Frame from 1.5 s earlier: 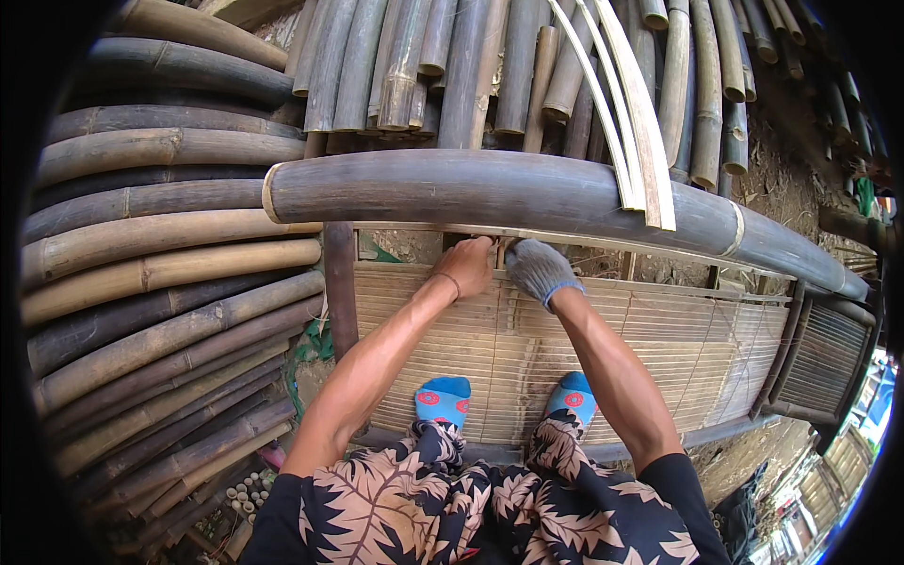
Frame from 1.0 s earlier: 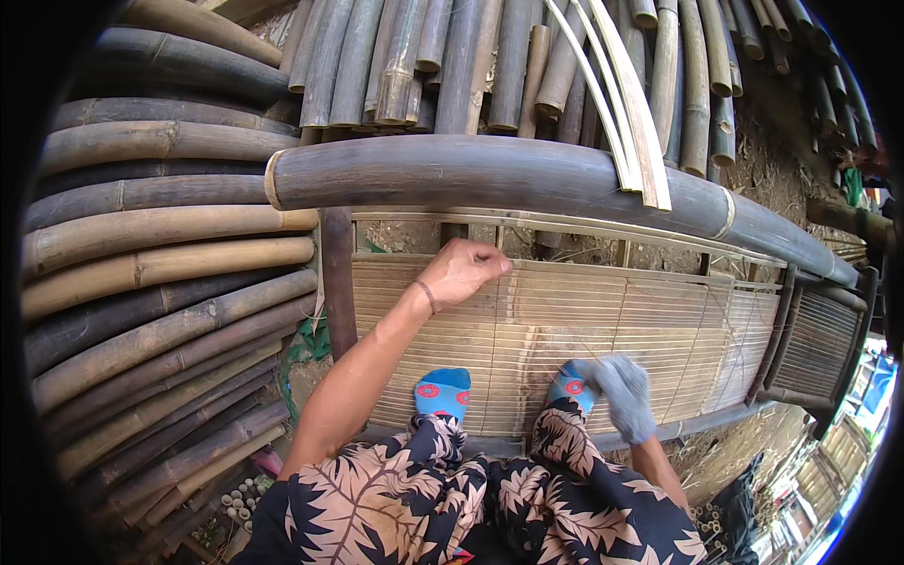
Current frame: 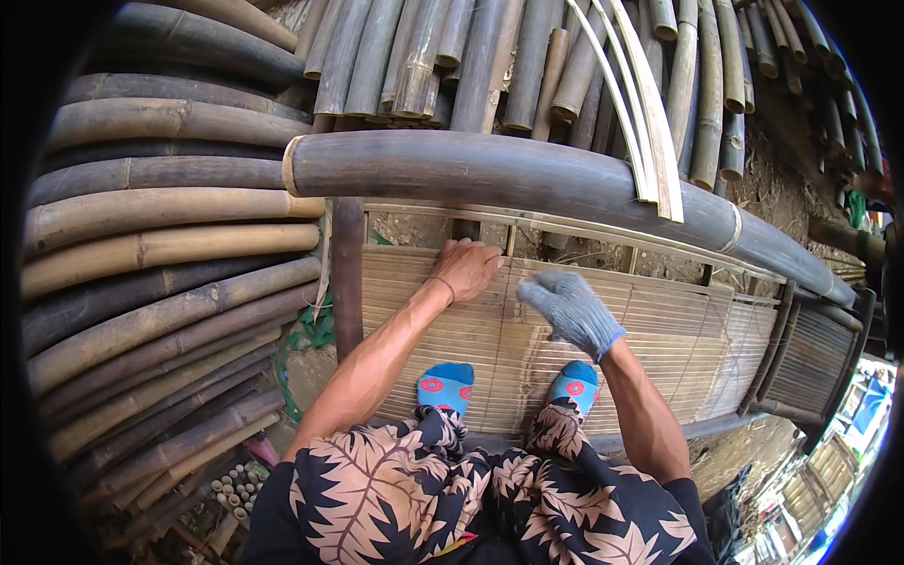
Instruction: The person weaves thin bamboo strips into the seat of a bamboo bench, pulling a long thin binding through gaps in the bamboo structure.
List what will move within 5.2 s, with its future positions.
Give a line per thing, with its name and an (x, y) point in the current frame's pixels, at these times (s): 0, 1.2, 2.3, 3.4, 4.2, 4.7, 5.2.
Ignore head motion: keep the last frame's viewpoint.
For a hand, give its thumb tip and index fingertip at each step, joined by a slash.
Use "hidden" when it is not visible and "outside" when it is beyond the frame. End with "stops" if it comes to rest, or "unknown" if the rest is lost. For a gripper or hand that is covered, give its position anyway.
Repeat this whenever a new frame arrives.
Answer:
thin brown binding strand: hidden (631, 318) (606, 255) (724, 340) (683, 346) (682, 337) (634, 297)
left hand: (500, 259)/(498, 255) (529, 307)/(540, 299) (593, 255)/(591, 245) (615, 266)/(610, 250) (650, 281)/(649, 275) (616, 271)/(599, 270) (608, 278)/(602, 268)
right hand: (523, 283)/(537, 298) (669, 348)/(687, 333) (627, 259)/(621, 261) (751, 397)/(754, 387) (689, 423)/(689, 407) (739, 413)/(745, 412) (633, 307)/(633, 320)

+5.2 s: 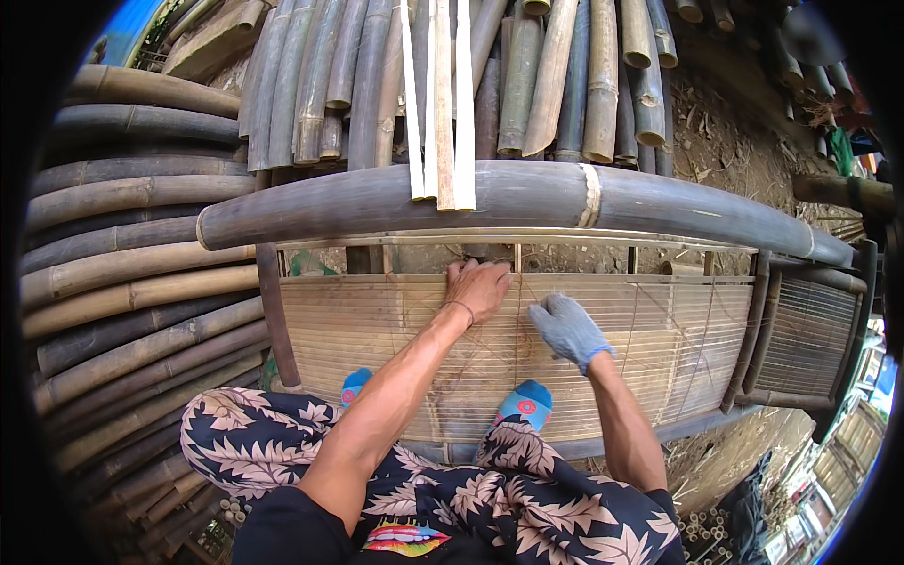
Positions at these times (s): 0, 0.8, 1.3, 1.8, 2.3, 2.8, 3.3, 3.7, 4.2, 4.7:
thin brown binding strand: (524, 294) (546, 307) (469, 343) (469, 343) (469, 343) (469, 343) (469, 343) hidden hidden hidden
thin brown binding strand: hidden hidden (659, 397) (639, 301) (652, 261) (642, 271) (739, 349) (677, 341) (639, 308) hidden
left hand: (507, 278)/(506, 269) (511, 272)/(506, 267) (618, 399)/(611, 390) (620, 304)/(636, 286) (593, 263)/(589, 258) (623, 275)/(612, 272) (683, 338)/(682, 328) (736, 421)/(741, 411) (614, 273)/(601, 276) (643, 278)/(644, 263)
right hand: (532, 305)/(540, 319) (572, 343)/(575, 349) (720, 409)/(727, 402) (645, 310)/(646, 309) (710, 265)/(709, 267) (658, 273)/(663, 256) (815, 383)/(813, 381) (683, 274)/(668, 287) (661, 329)/(660, 340) (687, 355)/(679, 355)

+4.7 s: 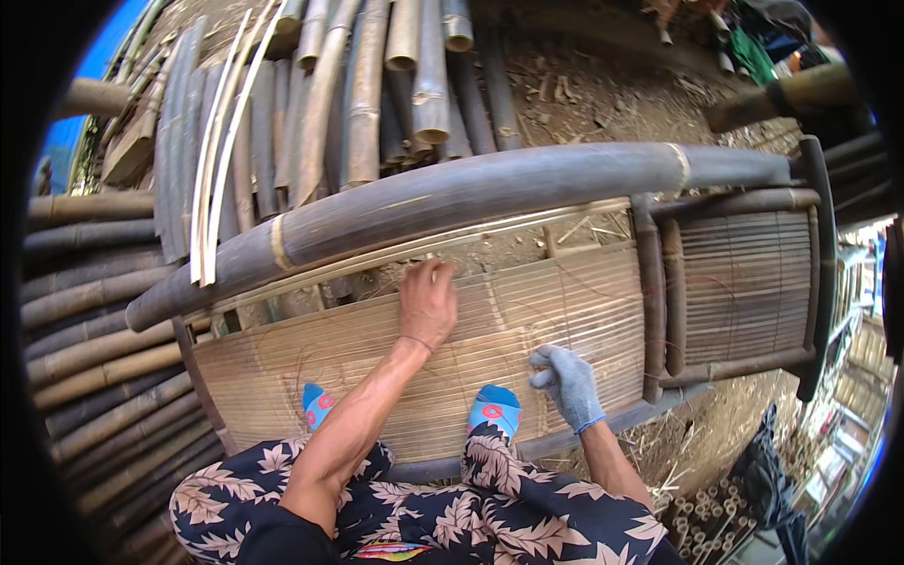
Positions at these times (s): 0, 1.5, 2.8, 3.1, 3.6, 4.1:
thin brown binding strand: hidden (571, 239) (588, 271) (605, 268) (587, 302) hidden
long thin bamboo slat: (417, 250) (417, 250) (417, 250) (417, 250) (417, 250) (372, 268)
left hand: (457, 284)/(454, 269) (541, 255)/(532, 260) (539, 264)/(531, 271) (544, 265)/(536, 275) (509, 259)/(504, 238) (428, 269)/(407, 259)
right hand: (554, 354)/(549, 355) (598, 237)/(599, 222) (618, 279)/(609, 289) (653, 274)/(653, 291) (614, 336)/(619, 344) (591, 207)/(593, 201)

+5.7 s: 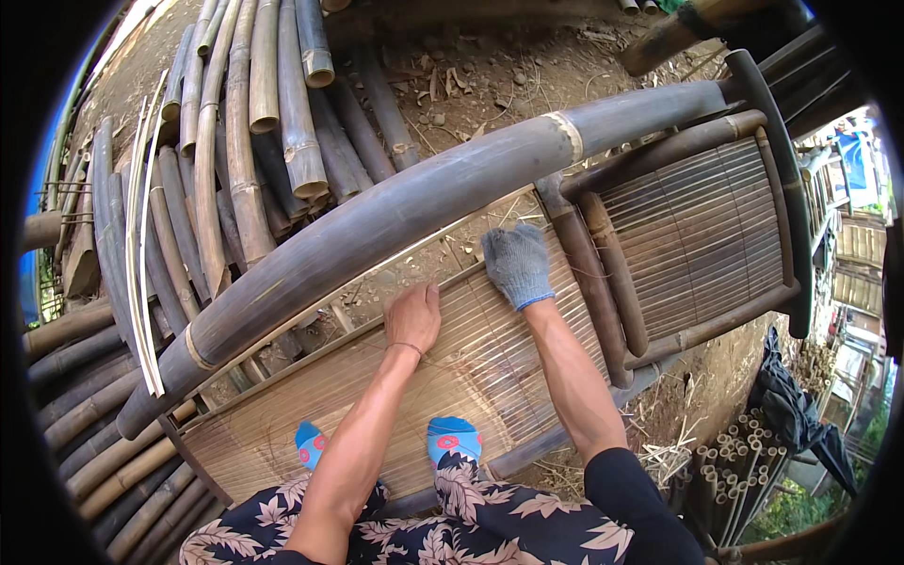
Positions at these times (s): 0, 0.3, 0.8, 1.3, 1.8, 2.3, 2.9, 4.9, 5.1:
thin brown binding strand: hidden hidden hidden hidden hidden hidden hidden (497, 321) (444, 322)
thin brown binding strand: hidden hidden (452, 263) (517, 285) (556, 304) (500, 253) (515, 319) hidden hidden
long thin bamboo slat: (370, 326) (368, 321) (352, 324) stops
left hand: (434, 285)/(430, 292) (435, 281)/(431, 289) (446, 266)/(443, 265) (451, 264)/(449, 261) (452, 274)/(447, 279) (456, 275)/(454, 284) (461, 280)/(460, 282) (355, 319)/(359, 327) (358, 323)/(362, 333)
right hand: (489, 236)/(497, 243) (489, 235)/(497, 242) (471, 253)/(470, 246) (610, 306)/(607, 307) (527, 290)/(539, 263) (583, 224)/(561, 234) (561, 350)/(565, 350) (693, 314)/(699, 303) (537, 327)/(546, 294)

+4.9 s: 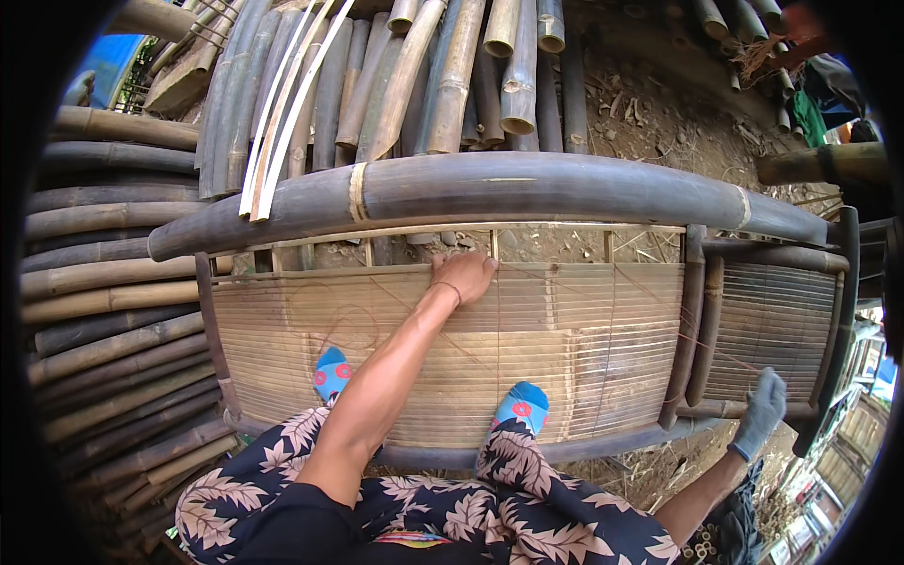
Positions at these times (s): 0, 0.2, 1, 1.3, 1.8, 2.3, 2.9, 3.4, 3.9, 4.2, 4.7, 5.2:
thin brown binding strand: hidden hidden (348, 341) (348, 341) (470, 345) (447, 321) (476, 338) (481, 305) (384, 327) (378, 317) (406, 253) (365, 308)
thin brown binding strand: (607, 322) (575, 301) (538, 266) (527, 305) hidden hidden hidden hidden hidden hidden hidden hidden
left hand: (490, 260)/(484, 269) (491, 265)/(484, 276) (493, 270)/(485, 280) (497, 273)/(489, 282) (422, 328)/(429, 320) (431, 312)/(438, 296) (413, 347)/(421, 341) (398, 302)/(401, 277) (409, 319)/(416, 313) (364, 258)/(372, 253) (383, 255)/(383, 258) (383, 279)/(386, 261)
right hand: (756, 379)/(762, 373) (649, 338)/(671, 315) (584, 266)/(578, 284) (544, 347)/(548, 343) (720, 393)/(720, 397) (439, 338)/(455, 338) (507, 368)/(525, 342) (541, 305)/(542, 301) (489, 332)/(514, 284) (480, 274)/(482, 273) (406, 256)/(414, 258) (510, 391)/(504, 397)

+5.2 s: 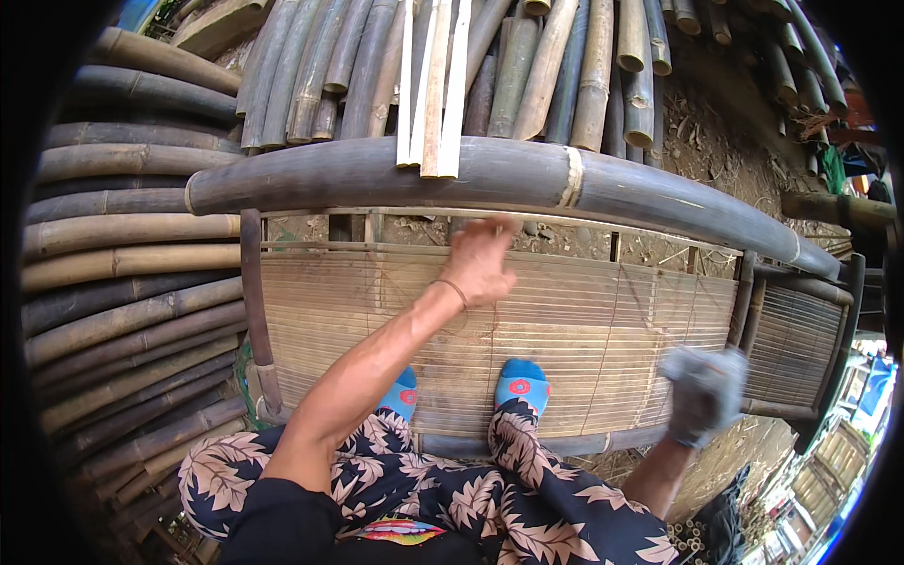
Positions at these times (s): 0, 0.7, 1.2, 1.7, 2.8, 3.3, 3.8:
thin brown binding strand: hidden hidden hidden hidden (453, 257) (415, 240) (389, 229)
thin brown binding strand: (586, 304) (557, 246) (499, 285) (445, 296) hidden hidden hidden
left hand: (518, 266)/(520, 247) (504, 260)/(496, 246) (497, 256)/(489, 259) (394, 255)/(380, 256) (405, 270)/(411, 247) (359, 232)/(358, 231) (376, 233)/(381, 239)
right hand: (708, 380)/(701, 385) (655, 246)/(634, 252) (511, 326)/(513, 322) (706, 312)/(693, 319) (520, 278)/(524, 275) (485, 230)/(499, 239) (401, 240)/(406, 237)

